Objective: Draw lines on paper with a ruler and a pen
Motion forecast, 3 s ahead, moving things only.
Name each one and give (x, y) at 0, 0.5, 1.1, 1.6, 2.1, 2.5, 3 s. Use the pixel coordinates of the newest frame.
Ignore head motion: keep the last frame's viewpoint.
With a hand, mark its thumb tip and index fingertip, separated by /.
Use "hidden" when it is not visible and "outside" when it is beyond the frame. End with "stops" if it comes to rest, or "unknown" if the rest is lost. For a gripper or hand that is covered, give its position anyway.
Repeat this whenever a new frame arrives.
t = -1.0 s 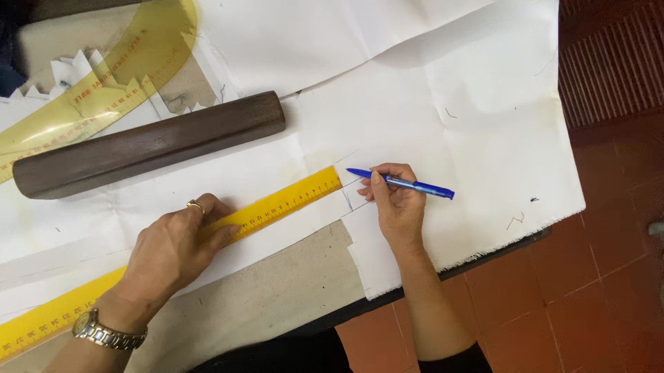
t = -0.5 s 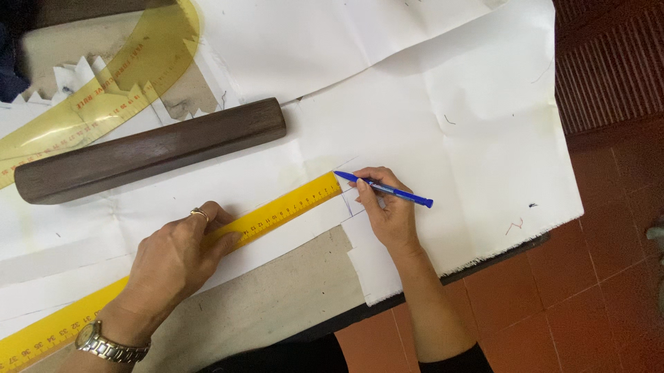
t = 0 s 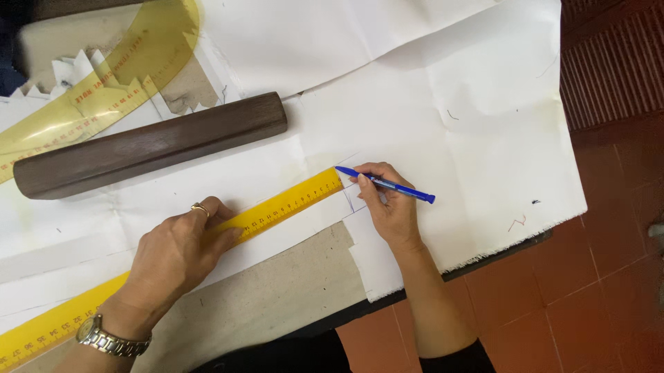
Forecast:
straight yellow ruler: (166, 264) (167, 265) (164, 270) outside (180, 346) (137, 335) (125, 338)
blue pen: (386, 183) (387, 183) (400, 182) (306, 251) (234, 333) (224, 304) (220, 302)
left hand: (233, 240)/(225, 223) (235, 238)/(226, 223) (234, 240)/(228, 224) outside outside outside outside
right hand: (362, 176)/(357, 173) (363, 176)/(358, 173) (371, 176)/(368, 185) (277, 259)/(267, 227) (231, 337)/(189, 320) (229, 326)/(189, 306) (229, 325)/(186, 308)

